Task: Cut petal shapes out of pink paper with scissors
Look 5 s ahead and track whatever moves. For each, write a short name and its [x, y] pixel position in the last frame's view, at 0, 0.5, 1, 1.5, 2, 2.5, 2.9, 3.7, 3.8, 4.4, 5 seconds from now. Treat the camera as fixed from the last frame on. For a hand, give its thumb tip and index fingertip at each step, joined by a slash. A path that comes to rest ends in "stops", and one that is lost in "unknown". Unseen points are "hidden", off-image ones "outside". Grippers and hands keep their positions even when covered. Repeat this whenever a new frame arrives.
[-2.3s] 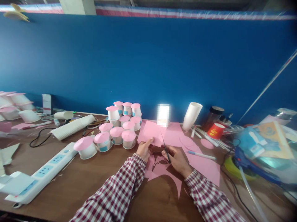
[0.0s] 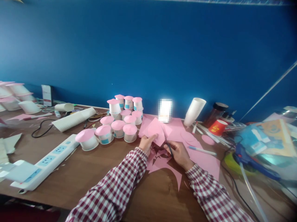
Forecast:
right hand: [165, 146]/[164, 149] [164, 146]/[164, 149] [165, 145]/[164, 148] [164, 145]/[162, 145] [164, 145]/[163, 148] [164, 145]/[164, 149] [164, 145]/[163, 148] [165, 145]/[162, 146] [165, 145]/[162, 146] [164, 145]/[162, 145] [165, 145]/[162, 142]

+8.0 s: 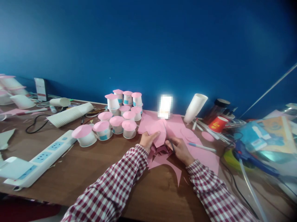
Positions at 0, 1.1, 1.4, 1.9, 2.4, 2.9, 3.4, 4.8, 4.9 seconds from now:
dark-handled scissors: [170, 142] [170, 142] [170, 141] [170, 141] [172, 141] [175, 137] [178, 134] [169, 138] [169, 139]
small piece of pink paper: [157, 132] [157, 132] [156, 132] [157, 134] [157, 133] [160, 135] [164, 136] [157, 129] [157, 130]
left hand: [161, 131]/[159, 131] [161, 131]/[159, 131] [160, 131]/[158, 130] [162, 134]/[160, 133] [162, 135]/[159, 134] [162, 134]/[160, 134] [166, 136]/[165, 138] [159, 130]/[158, 131] [160, 130]/[158, 132]
right hand: [166, 141]/[163, 141] [166, 142]/[163, 140] [166, 142]/[164, 141] [167, 142]/[163, 139] [167, 141]/[166, 144] [171, 137]/[168, 135] [172, 135]/[173, 132] [166, 140]/[162, 138] [167, 139]/[163, 138]

